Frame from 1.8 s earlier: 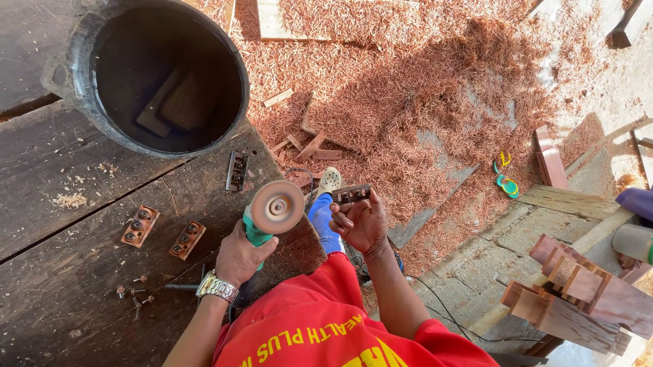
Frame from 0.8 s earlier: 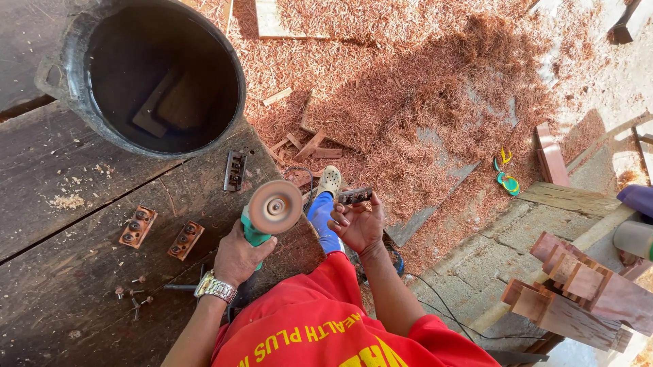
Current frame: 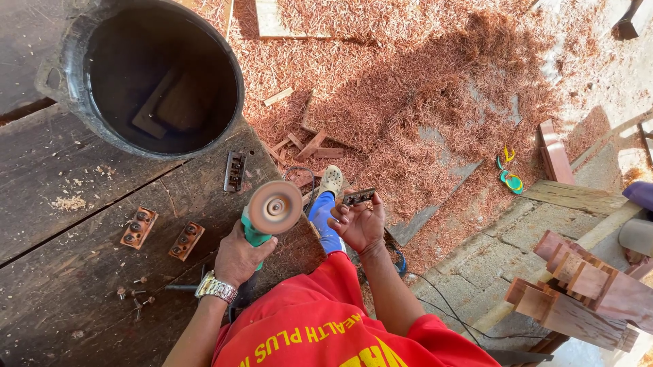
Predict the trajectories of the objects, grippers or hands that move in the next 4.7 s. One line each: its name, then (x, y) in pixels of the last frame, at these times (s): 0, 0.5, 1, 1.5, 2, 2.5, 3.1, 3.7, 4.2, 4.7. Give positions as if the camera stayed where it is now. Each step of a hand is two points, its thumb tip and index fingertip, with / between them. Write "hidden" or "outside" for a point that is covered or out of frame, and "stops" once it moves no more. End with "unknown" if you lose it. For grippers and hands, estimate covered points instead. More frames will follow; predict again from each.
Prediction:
slotted metal planer blade: (358, 197) (357, 198) (353, 195) (354, 183) (211, 100) (293, 82) (386, 61) (299, 217) (293, 218) (290, 218)
right hand: (373, 191)/(347, 190) (372, 191)/(349, 196) (369, 189)/(345, 187) (381, 181)/(340, 186) (207, 125)/(211, 90) (219, 127)/(240, 107) (411, 61)/(368, 63) (292, 243)/(313, 202) (286, 244)/(306, 199) (283, 245)/(304, 200)

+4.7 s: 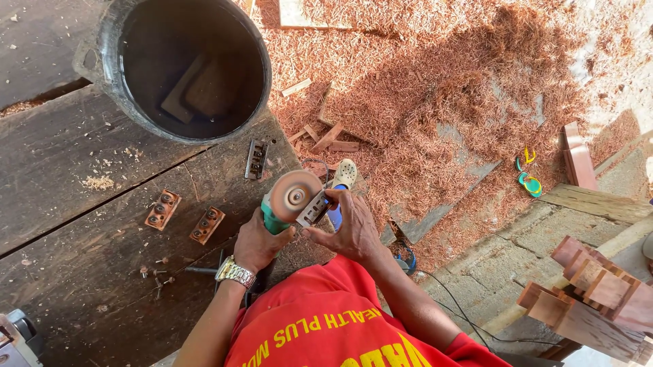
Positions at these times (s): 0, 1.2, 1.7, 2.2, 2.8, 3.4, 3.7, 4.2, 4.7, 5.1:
slotted metal planer blade: (313, 209) (316, 204) (319, 201) (322, 198) (327, 192) (332, 189) (335, 186) (343, 184) (314, 209) (312, 210)
right hand: (305, 235)/(327, 191) (307, 230)/(330, 189) (310, 225)/(334, 186) (312, 219)/(334, 185) (317, 212)/(341, 181) (321, 207)/(346, 179) (323, 204)/(348, 179) (331, 200)/(356, 179) (308, 235)/(329, 191) (307, 236)/(327, 192)

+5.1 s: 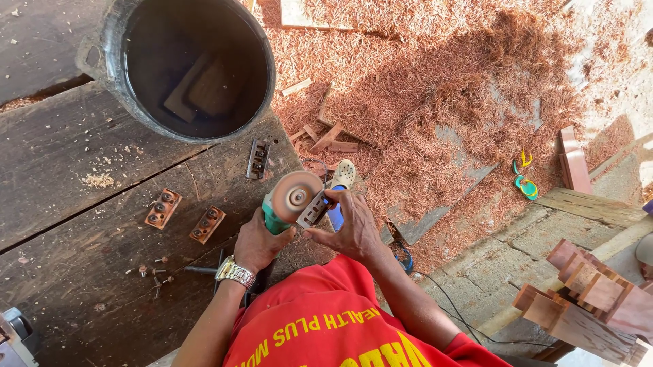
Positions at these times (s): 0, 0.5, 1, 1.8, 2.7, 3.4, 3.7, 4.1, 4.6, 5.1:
slotted metal planer blade: (313, 210) (314, 208) (317, 204) (321, 197) (326, 192) (333, 188) (337, 185) (373, 189) stops
right hand: (307, 236)/(328, 192) (307, 234)/(329, 190) (311, 229)/(330, 188) (312, 222)/(335, 184) (316, 214)/(340, 179) (322, 207)/(346, 177) (326, 204)/(350, 178) (396, 186)/(365, 203) (388, 191)/(355, 192) (390, 189)/(364, 185)

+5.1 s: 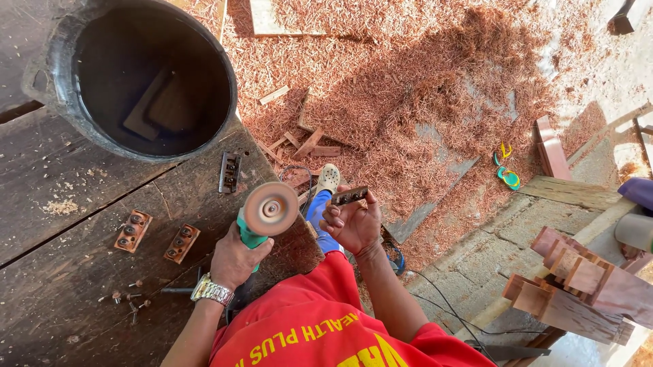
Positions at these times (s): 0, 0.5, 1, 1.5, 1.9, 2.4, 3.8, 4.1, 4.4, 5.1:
slotted metal planer blade: (349, 196) (348, 199) (346, 202) (349, 198) (350, 199) (343, 197) (337, 192) (343, 189) (309, 206) (290, 217)
right hand: (367, 189)/(340, 188) (364, 193)/(345, 197) (364, 198)/(341, 202) (370, 194)/(335, 194) (369, 195)/(340, 189) (364, 193)/(334, 192) (361, 194)/(326, 186) (367, 200)/(327, 175) (302, 226)/(320, 191) (278, 244)/(302, 201)

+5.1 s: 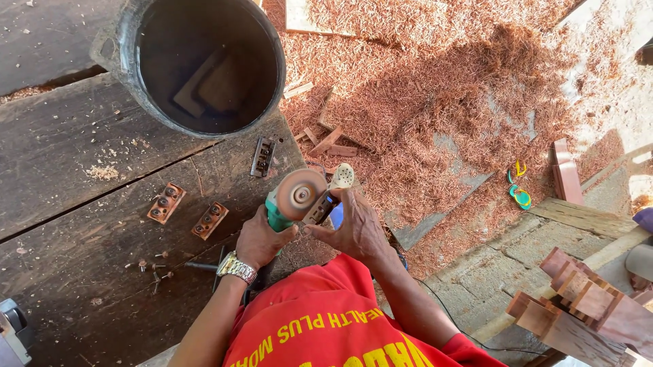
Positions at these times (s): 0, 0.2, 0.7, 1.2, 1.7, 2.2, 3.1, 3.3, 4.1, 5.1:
slotted metal planer blade: (320, 208) (320, 208) (319, 207) (323, 203) (327, 198) (329, 195) (336, 191) (336, 189) (340, 187) (318, 207)
right hand: (307, 232)/(334, 194) (307, 231)/(334, 194) (306, 231)/(334, 194) (309, 226)/(337, 192) (312, 220)/(341, 189) (314, 214)/(345, 187) (318, 207)/(351, 185) (319, 206)/(352, 184) (322, 200)/(358, 185) (305, 234)/(334, 194)

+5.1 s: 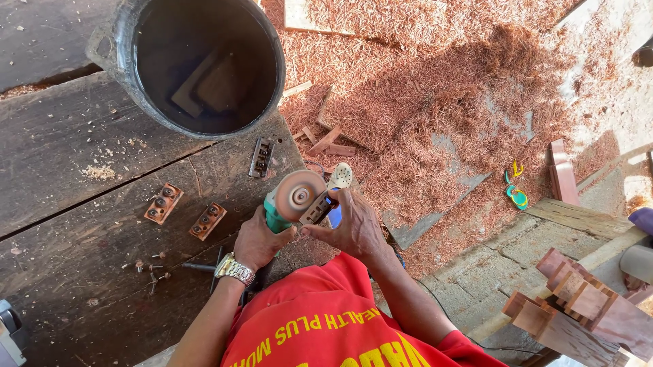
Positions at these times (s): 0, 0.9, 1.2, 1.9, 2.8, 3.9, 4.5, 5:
slotted metal planer blade: (317, 208) (328, 195) (331, 192) (335, 189) (338, 188) (379, 187) (371, 187) (369, 186)
right hand: (305, 235)/(334, 195) (313, 213)/(345, 184) (315, 210)/(346, 184) (317, 205)/(352, 184) (320, 203)/(355, 183) (404, 186)/(364, 179) (378, 188)/(380, 181) (375, 188)/(382, 179)

